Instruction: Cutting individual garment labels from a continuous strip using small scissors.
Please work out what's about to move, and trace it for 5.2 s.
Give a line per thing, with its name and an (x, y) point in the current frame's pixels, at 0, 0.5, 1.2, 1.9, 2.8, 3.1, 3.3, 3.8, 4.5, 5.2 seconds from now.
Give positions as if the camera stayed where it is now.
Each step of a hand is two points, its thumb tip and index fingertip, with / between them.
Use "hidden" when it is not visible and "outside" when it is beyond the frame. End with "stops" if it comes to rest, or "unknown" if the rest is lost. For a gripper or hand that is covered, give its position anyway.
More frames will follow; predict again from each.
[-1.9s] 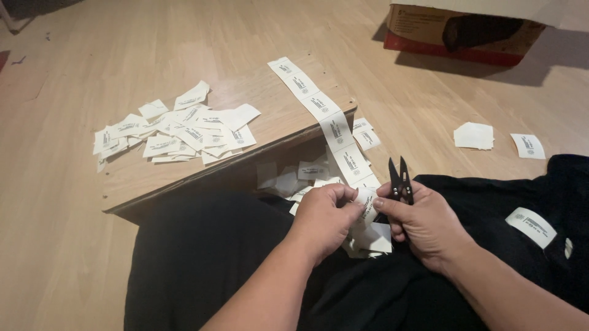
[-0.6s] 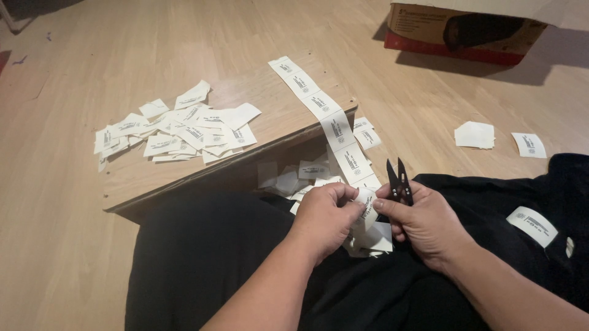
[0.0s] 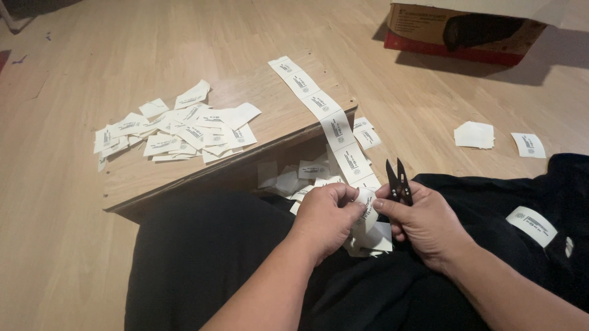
small black thread snips: (400, 188) (406, 185) (403, 181) (394, 189) (394, 190) (405, 183) (393, 191) (390, 193) (422, 172) (412, 182)
left hand: (357, 208)/(362, 204) (354, 210)/(366, 203) (353, 184)/(355, 177) (359, 197)/(356, 178) (355, 196)/(353, 174) (352, 194)/(349, 182) (358, 188)/(354, 186) (362, 205)/(363, 212) (372, 214)/(371, 225) (366, 219)/(368, 230)
right hand: (374, 205)/(375, 199) (375, 197)/(381, 190) (384, 184)/(377, 176) (371, 199)/(365, 190) (372, 203)/(369, 192) (381, 189)/(375, 178) (372, 201)/(366, 188) (372, 204)/(361, 194) (401, 180)/(394, 174) (391, 183)/(382, 182)

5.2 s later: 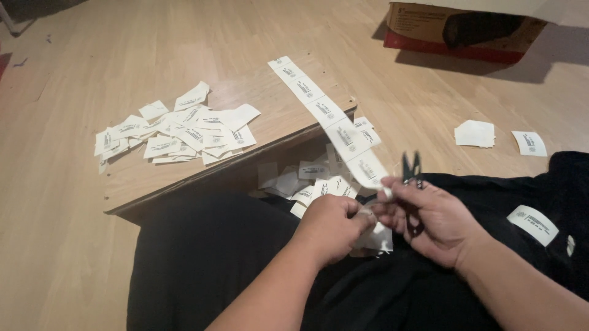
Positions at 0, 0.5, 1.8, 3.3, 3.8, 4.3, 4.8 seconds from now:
small black thread snips: (412, 182) (393, 193) (395, 189) (392, 190) (392, 189) (401, 180) (427, 161)
long strip of white printed labels: (348, 140) (334, 145) (325, 142) stops
left hand: (366, 219)/(368, 231) (367, 229)/(359, 238) (362, 211)/(364, 191) (352, 209)/(363, 198) (357, 210)/(364, 199) (353, 200)/(347, 177) (352, 189)/(349, 173)
right hand: (391, 183)/(382, 182) (371, 200)/(365, 197) (376, 192)/(371, 189) (365, 206)/(368, 199) (369, 206)/(370, 199) (377, 190)/(379, 188) (399, 164)/(403, 158)

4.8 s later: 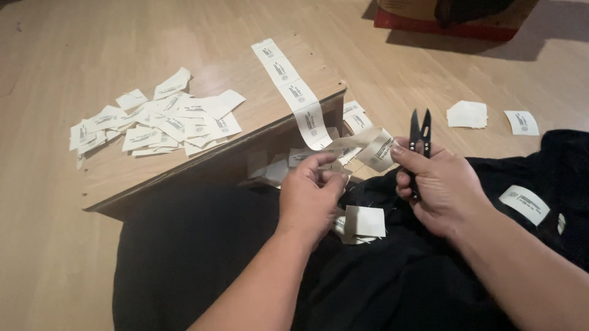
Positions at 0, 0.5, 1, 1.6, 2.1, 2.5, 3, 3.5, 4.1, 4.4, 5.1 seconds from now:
small black thread snips: (420, 144) (386, 165) (388, 143) (376, 143) (385, 144) (387, 145) (389, 144) (388, 144) (381, 149) (389, 144) (390, 145)
left hand: (343, 176)/(340, 160) (351, 172)/(354, 175) (341, 150)/(339, 141) (344, 146)/(342, 141) (347, 149)/(350, 147) (351, 153)/(352, 153) (342, 147)/(343, 146) (349, 153)/(351, 146) (352, 151)/(352, 150) (353, 158)/(344, 142) (351, 152)/(350, 140)
right hand: (391, 148)/(395, 142) (365, 174)/(360, 171) (357, 151)/(363, 143) (347, 153)/(354, 150) (358, 155)/(361, 153) (356, 158)/(362, 149) (357, 155)/(367, 135) (352, 156)/(361, 144) (356, 161)/(359, 154) (362, 149)/(363, 151) (361, 151)/(363, 146)

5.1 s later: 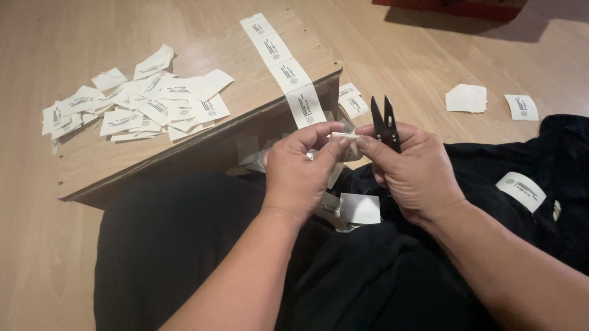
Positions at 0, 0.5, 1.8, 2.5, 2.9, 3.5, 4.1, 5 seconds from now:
small black thread snips: (387, 131) (383, 133) (373, 154) (373, 155) (371, 158) (368, 160) (370, 162) (373, 160)
left hand: (345, 138)/(345, 125) (343, 139)/(346, 136) (316, 128)/(329, 124) (340, 145)/(340, 146) (315, 126)/(321, 128) (318, 127)/(323, 133) (339, 148)/(342, 149) (337, 147)/(346, 144)
right hand: (356, 137)/(359, 132) (352, 141)/(355, 138) (372, 131)/(343, 157) (368, 135)/(349, 162) (364, 136)/(341, 166) (361, 138)/(341, 171) (360, 142)/(346, 168) (367, 144)/(351, 169)

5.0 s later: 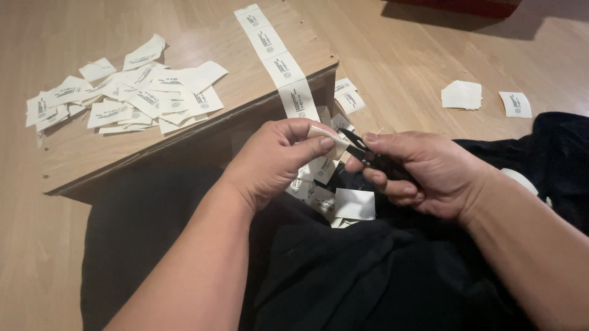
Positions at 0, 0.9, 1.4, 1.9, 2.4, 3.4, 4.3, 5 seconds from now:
small black thread snips: (370, 155) (360, 160) (362, 157) (353, 164) (348, 167) (333, 159) (331, 151) (347, 151)
long strip of white printed labels: (298, 102) (297, 98) (311, 94) stops
left hand: (334, 142)/(342, 139) (326, 137)/(318, 117) (330, 144)/(325, 145) (330, 149)/(321, 161) (337, 159)/(330, 159) (332, 160)/(329, 153) (320, 146)/(320, 140) (322, 151)/(328, 145)
right hand: (363, 139)/(348, 165) (353, 149)/(344, 169) (356, 143)/(348, 163) (347, 149)/(340, 170) (339, 153)/(352, 182) (338, 149)/(328, 164) (334, 149)/(331, 166) (347, 144)/(346, 167)

